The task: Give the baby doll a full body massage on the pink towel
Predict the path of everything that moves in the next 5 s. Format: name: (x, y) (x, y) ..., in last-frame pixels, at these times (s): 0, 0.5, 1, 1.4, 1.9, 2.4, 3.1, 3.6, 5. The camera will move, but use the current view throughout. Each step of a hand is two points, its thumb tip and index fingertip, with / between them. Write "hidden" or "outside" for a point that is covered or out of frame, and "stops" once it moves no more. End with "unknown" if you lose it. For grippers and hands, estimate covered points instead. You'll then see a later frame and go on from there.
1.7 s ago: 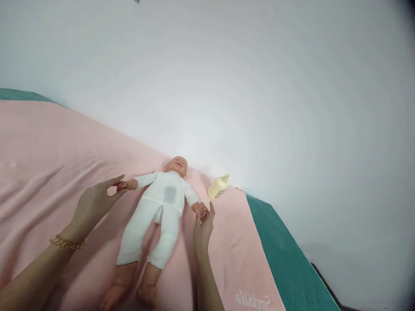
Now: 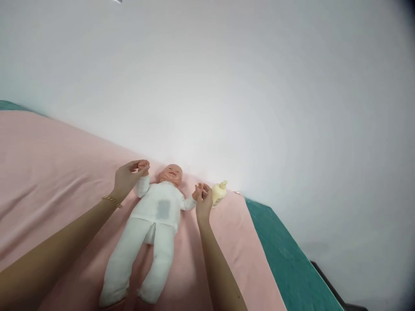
left hand: (147, 167)/(145, 162) (116, 218)/(112, 202) (114, 220)/(112, 201) (134, 181)/(132, 172) (152, 165)/(152, 173) (149, 167)/(149, 175) (122, 195)/(110, 181) (115, 213)/(110, 200) (156, 167)/(154, 174)
right hand: (199, 188)/(202, 184) (186, 237)/(195, 218) (186, 238)/(193, 220) (202, 198)/(204, 194) unknown

